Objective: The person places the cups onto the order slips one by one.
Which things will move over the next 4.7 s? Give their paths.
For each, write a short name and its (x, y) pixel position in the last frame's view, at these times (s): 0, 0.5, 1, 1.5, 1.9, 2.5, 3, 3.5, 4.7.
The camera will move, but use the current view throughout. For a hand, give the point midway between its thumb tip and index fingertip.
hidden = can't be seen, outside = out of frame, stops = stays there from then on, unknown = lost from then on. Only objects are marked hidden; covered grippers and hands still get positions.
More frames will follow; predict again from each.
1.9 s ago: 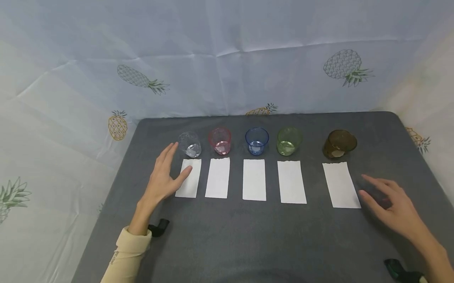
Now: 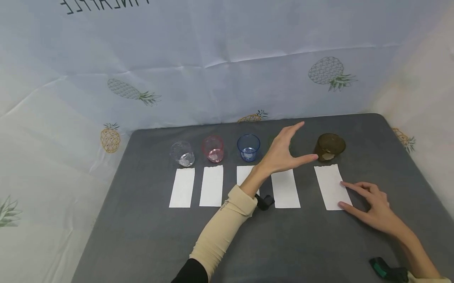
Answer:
amber glass cup: (330, 147) (330, 147) (330, 147) (331, 146) (329, 145) (332, 148) (335, 153) (340, 162) (339, 177)
left hand: (312, 139) (331, 141) (335, 142) (335, 143) (333, 143) (335, 147) (338, 153) (343, 161) (344, 178)

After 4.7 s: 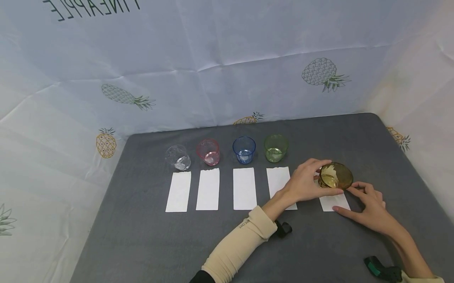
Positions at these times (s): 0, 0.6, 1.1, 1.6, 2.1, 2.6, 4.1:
left hand: (339, 178) (340, 179) (340, 179) (341, 180) (341, 179) (340, 178) (284, 142)
right hand: (343, 203) (343, 201) (343, 202) (343, 202) (344, 201) (352, 197) (339, 178)

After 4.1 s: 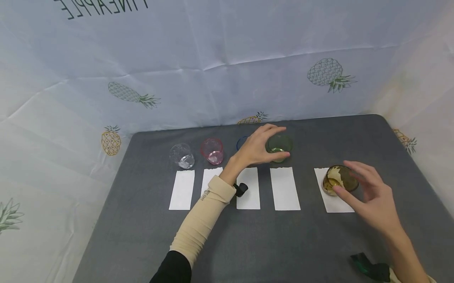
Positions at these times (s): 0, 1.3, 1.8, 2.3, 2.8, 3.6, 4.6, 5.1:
green glass cup: (279, 147) (279, 147) (279, 147) (279, 147) (279, 148) (281, 145) (282, 150) (285, 159)
left hand: (289, 142) (283, 145) (282, 145) (282, 146) (282, 146) (284, 143) (284, 151) (287, 160)
right hand: (344, 179) (293, 187) (290, 192) stops

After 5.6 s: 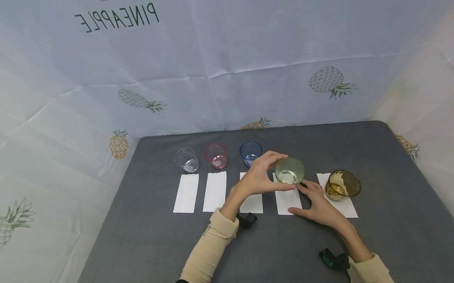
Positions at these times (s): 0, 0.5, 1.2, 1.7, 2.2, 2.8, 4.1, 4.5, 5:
green glass cup: (289, 171) (290, 179) (289, 183) stops
left hand: (292, 174) (292, 180) (292, 184) (291, 184) (292, 183) (293, 183) (273, 164) (260, 154) (253, 148)

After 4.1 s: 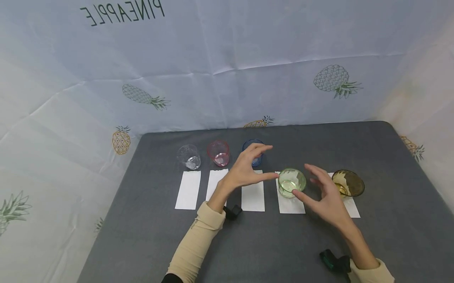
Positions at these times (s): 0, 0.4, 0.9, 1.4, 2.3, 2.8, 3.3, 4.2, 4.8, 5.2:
left hand: (276, 162) (264, 152) (256, 146) (257, 145) (257, 147) (257, 148) (258, 150) (257, 148) (257, 150) (256, 152)
right hand: (301, 182) (292, 179) (268, 180) (249, 188) (250, 194) (252, 196) stops

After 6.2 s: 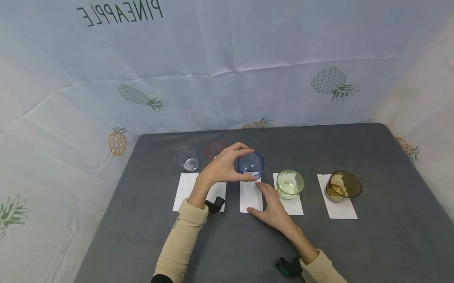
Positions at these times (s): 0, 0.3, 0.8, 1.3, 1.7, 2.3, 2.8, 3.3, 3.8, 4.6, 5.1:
blue glass cup: (251, 165) (250, 169) (248, 174) (247, 179) (248, 183) stops
left hand: (255, 166) (255, 170) (252, 175) (251, 181) (252, 184) (254, 185) (252, 184) (252, 184) (241, 179) (219, 164) (212, 152)
right hand: (252, 198) (253, 198) (253, 198) (253, 198) (252, 197) (253, 197) (253, 197) (254, 196) (255, 191) (239, 188) (220, 190)

